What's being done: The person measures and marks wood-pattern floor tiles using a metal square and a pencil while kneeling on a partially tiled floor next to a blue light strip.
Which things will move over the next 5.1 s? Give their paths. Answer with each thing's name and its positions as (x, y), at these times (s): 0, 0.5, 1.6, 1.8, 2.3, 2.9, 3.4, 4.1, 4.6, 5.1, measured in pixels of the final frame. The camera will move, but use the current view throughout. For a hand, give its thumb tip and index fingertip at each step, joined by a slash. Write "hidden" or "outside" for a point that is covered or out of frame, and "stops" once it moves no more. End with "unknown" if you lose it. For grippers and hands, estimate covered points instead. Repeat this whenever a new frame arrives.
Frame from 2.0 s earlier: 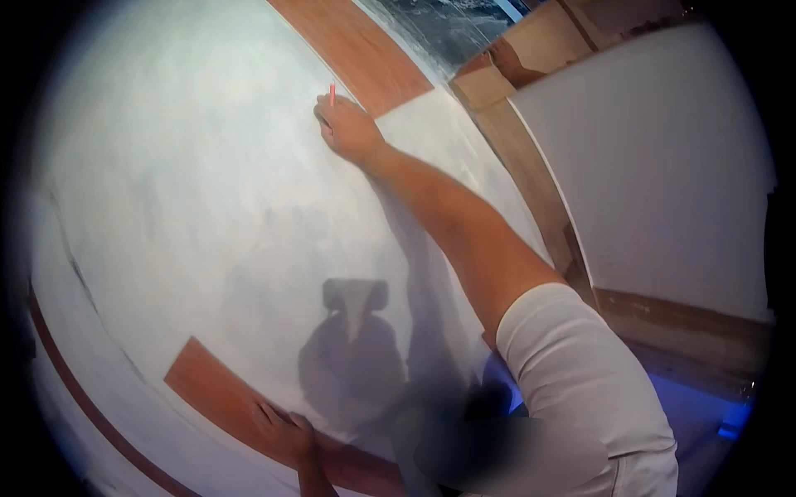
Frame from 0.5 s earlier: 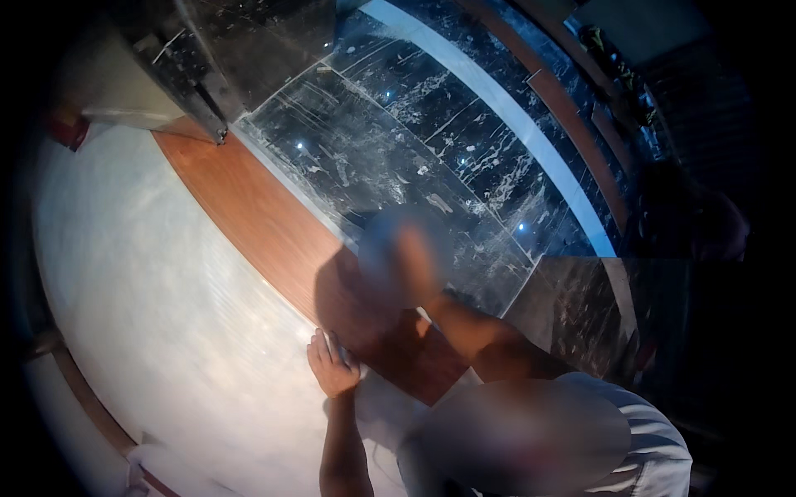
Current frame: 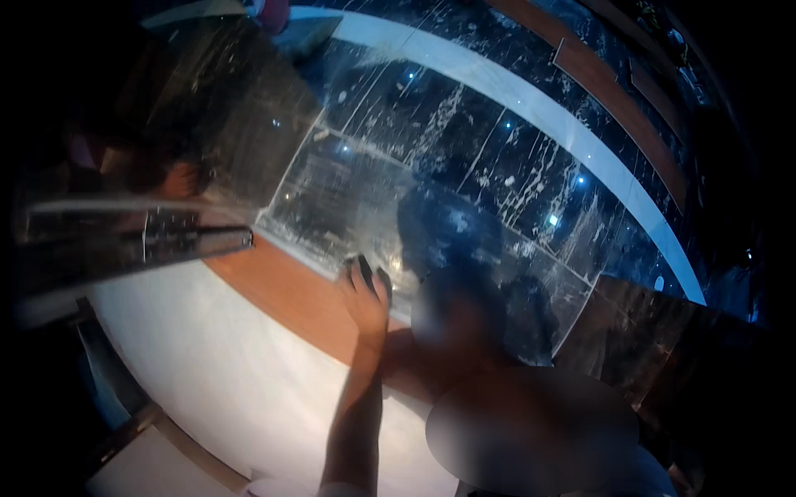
long-handled dustpan: hidden (302, 29) (338, 29) (365, 33) (499, 259) (426, 453) (439, 484) (562, 465) (568, 468) (577, 451)
metal try square: hidden hidden hidden hidden hidden hidden (640, 436) (640, 436) (640, 436) (638, 416)
red pencil: hidden hidden outside outside (521, 275) outside outside hidden hidden hidden
left hand: (374, 276)/(356, 261) (374, 211)/(355, 192) (378, 218)/(361, 200) (375, 221)/(357, 203) (373, 211)/(358, 198) (399, 480)/(390, 471) outside (543, 487)/(544, 479) (572, 484)/(566, 479) (575, 472)/(572, 467)
right hand: (447, 322)/(445, 308) (446, 330)/(444, 315) (310, 12)/(316, 8) (368, 12)/(373, 10) (514, 284)/(518, 280) outside outside (618, 482)/(618, 480) (626, 435)/(626, 432) (621, 412)/(622, 409)

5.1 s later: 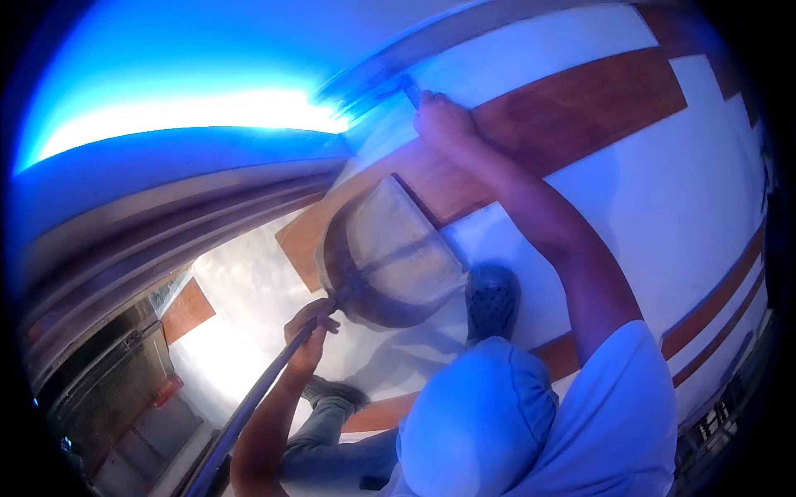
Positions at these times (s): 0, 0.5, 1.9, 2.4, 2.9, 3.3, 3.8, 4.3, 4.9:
long-handled dustpan: (388, 255) (360, 237) (322, 254) stops
metal try square: (404, 83) (361, 101) (344, 154) (322, 130) (323, 139) (304, 140) (299, 141) (295, 142) (316, 143)
left hand: (325, 312)/(330, 303) (307, 292)/(313, 286) (285, 300)/(292, 293) (284, 303)/(285, 298) (288, 300)/(287, 299) (285, 301)/(288, 301) (284, 304)/(288, 303) (282, 306)/(286, 305) (284, 301)/(285, 299)
right hand: (426, 110)/(432, 103) (394, 126)/(406, 118) (415, 167)/(433, 158) (369, 142)/(382, 130) (366, 153)/(378, 144) (342, 159)/(352, 150) (338, 162)/(346, 154) (333, 169)/(345, 159) (365, 162)/(382, 151)

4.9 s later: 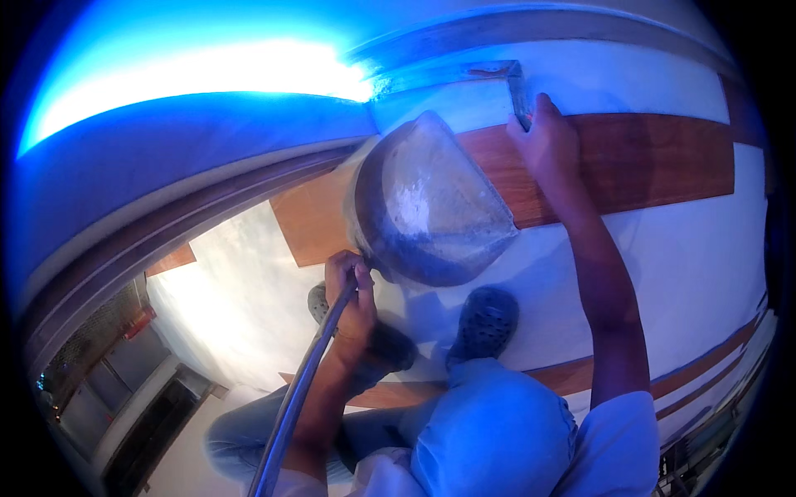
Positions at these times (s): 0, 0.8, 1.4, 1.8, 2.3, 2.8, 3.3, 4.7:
metal try square: (506, 70) (535, 74) (487, 69) (458, 62) (455, 61) (491, 76) (547, 103) (480, 58)
right hand: (512, 116)/(534, 112) (545, 126)/(565, 125) (495, 116)/(514, 111) (469, 111)/(484, 102) (466, 108)/(483, 100) (495, 120)/(515, 117) (546, 160)/(566, 162) (485, 109)/(502, 103)

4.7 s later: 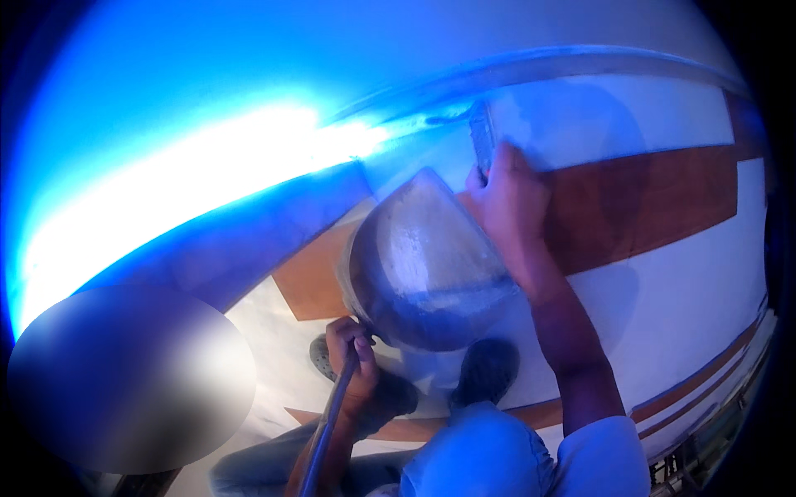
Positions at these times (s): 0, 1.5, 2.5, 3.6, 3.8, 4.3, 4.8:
metal try square: (474, 112) (520, 192) (481, 117) (505, 126) (530, 145) (545, 161) (497, 117)
left hand: (361, 336)/(362, 330) (363, 318)/(364, 315) (363, 329)/(364, 324) (361, 325)/(365, 320) (361, 321)/(364, 317) (362, 315)/(362, 313) (361, 326)/(363, 321)
right hand: (477, 167)/(495, 162) (536, 241)/(554, 242) (491, 168)/(507, 162) (507, 179)/(530, 177) (528, 205)/(550, 206) (540, 217)/(561, 220) (495, 171)/(514, 168)

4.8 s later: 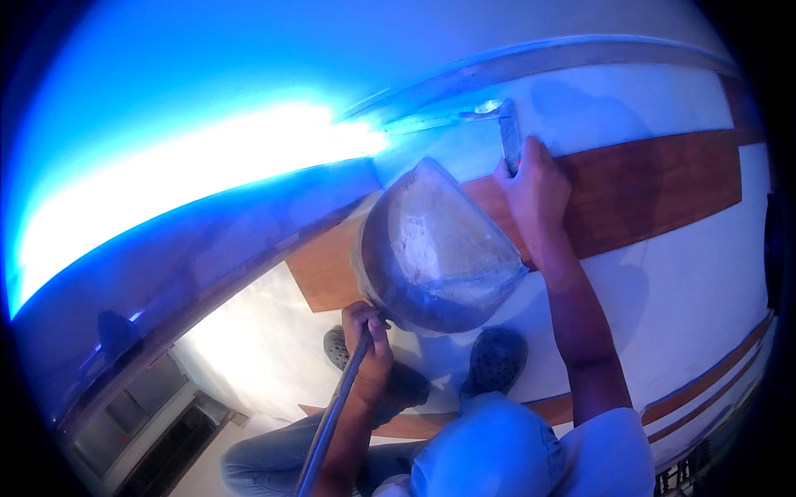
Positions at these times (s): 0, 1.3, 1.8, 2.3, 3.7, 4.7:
metal try square: (500, 109) (471, 108) (471, 110) (470, 107) (472, 94) (497, 89)
right hand: (502, 162)/(521, 157) (480, 157)/(495, 153) (482, 155)/(496, 153) (488, 154)/(501, 149) (483, 149)/(499, 144) (509, 142)/(529, 139)

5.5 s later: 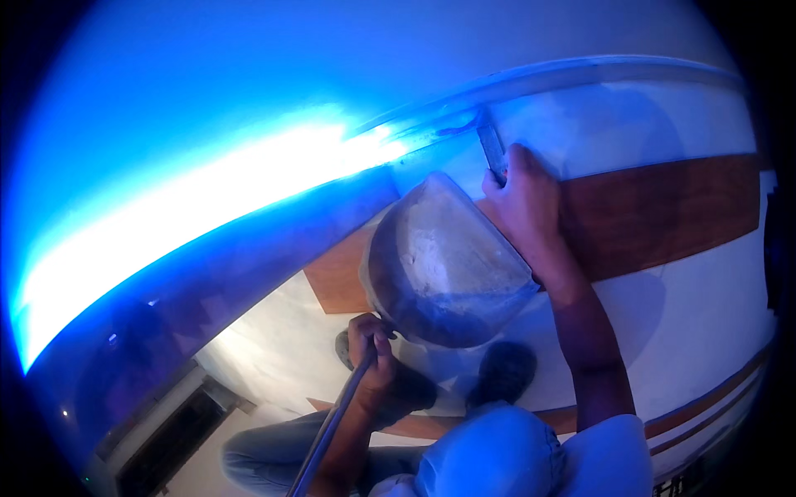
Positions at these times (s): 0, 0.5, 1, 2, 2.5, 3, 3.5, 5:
metal try square: (476, 117) (529, 137) (563, 171) (524, 129) (523, 132) (513, 122) (475, 127) (521, 124)
right hand: (491, 170)/(510, 165) (533, 194)/(555, 194) (569, 230)/(587, 233) (529, 176)/(550, 175) (524, 183)/(544, 180) (517, 175)/(534, 172) (483, 178)/(499, 173) (534, 180)/(554, 177)

